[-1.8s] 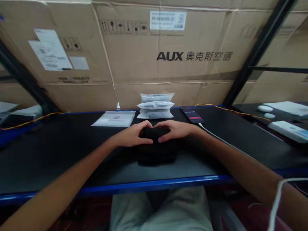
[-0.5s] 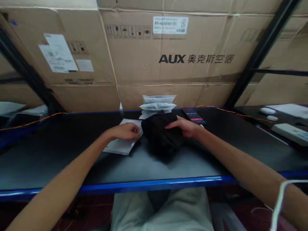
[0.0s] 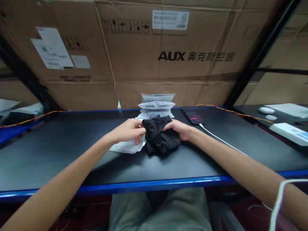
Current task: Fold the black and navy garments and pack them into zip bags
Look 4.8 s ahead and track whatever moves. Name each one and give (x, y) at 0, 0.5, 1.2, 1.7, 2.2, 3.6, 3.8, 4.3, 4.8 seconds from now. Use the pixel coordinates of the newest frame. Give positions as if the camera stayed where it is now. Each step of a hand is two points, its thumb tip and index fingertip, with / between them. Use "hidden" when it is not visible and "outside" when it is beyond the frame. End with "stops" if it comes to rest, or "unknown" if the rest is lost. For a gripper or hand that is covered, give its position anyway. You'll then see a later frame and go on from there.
folded black garment: (161, 136) (162, 135) (162, 131) (163, 126) (163, 133) hidden hidden hidden hidden
frosted zip bag with logo: (129, 144) (137, 143) (144, 140) (148, 136) (147, 140) (146, 134) (147, 134) (147, 133) (148, 130)
left hand: (144, 135)/(145, 136) (147, 128)/(143, 131) (158, 135)/(155, 139) (161, 136)/(158, 140) (159, 134)/(155, 137) (155, 128)/(153, 132) (157, 144)/(153, 136) (157, 158)/(157, 157) (147, 125)/(145, 131)
right hand: (160, 132)/(157, 128) (159, 131)/(155, 128) (151, 132)/(154, 128) (150, 132)/(149, 126) (153, 122)/(156, 126) (154, 134)/(157, 133) (160, 120)/(161, 123) (164, 129)/(159, 127) (158, 128)/(159, 126)

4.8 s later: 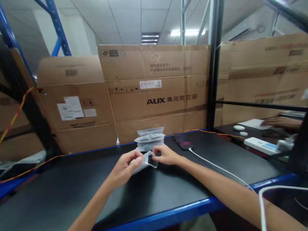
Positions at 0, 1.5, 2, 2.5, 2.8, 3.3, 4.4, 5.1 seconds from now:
frosted zip bag with logo: (143, 162) (132, 180) (138, 173) (144, 172) (145, 171) (143, 171) (148, 168) (152, 134)
left hand: (143, 158)/(141, 163) (128, 152)/(125, 154) (145, 164)/(145, 157) (155, 180)/(155, 158) (156, 182)/(155, 160) (145, 180)/(148, 158) (136, 157)/(134, 152) (143, 169)/(144, 164)
right hand: (153, 159)/(154, 157) (155, 168)/(157, 169) (144, 170)/(141, 155) (142, 176)/(142, 155) (142, 178)/(142, 157) (150, 191)/(140, 158) (152, 157)/(155, 159) (160, 138)/(162, 137)

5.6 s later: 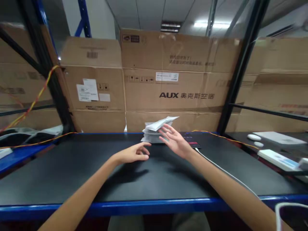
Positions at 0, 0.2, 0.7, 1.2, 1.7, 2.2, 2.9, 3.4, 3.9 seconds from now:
frosted zip bag with logo: (161, 123) (160, 124) (162, 119) (159, 126) (158, 130) (154, 145) (151, 172) (147, 170) (147, 168)
left hand: (149, 158)/(152, 146) (150, 151)/(151, 134) (156, 124)/(146, 110) (146, 133)/(143, 128) (138, 129)/(138, 133) (141, 139)/(142, 138) (158, 152)/(160, 153) (158, 153)/(159, 151) (157, 153)/(157, 148)
right hand: (167, 134)/(165, 125) (165, 137)/(163, 124) (168, 138)/(166, 123) (161, 146)/(158, 138) (160, 150)/(158, 147) (173, 148)/(161, 148) (158, 154)/(157, 150) (161, 153)/(160, 155) (159, 153)/(159, 153)

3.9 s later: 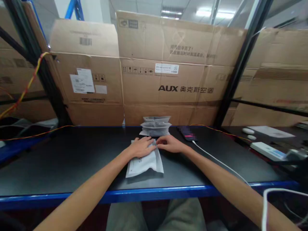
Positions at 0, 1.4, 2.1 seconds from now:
left hand: (155, 146)/(155, 141) (152, 140)/(155, 138) (154, 138)/(155, 137)
right hand: (158, 145)/(157, 146) (158, 151)/(157, 149) (158, 157)/(153, 148)

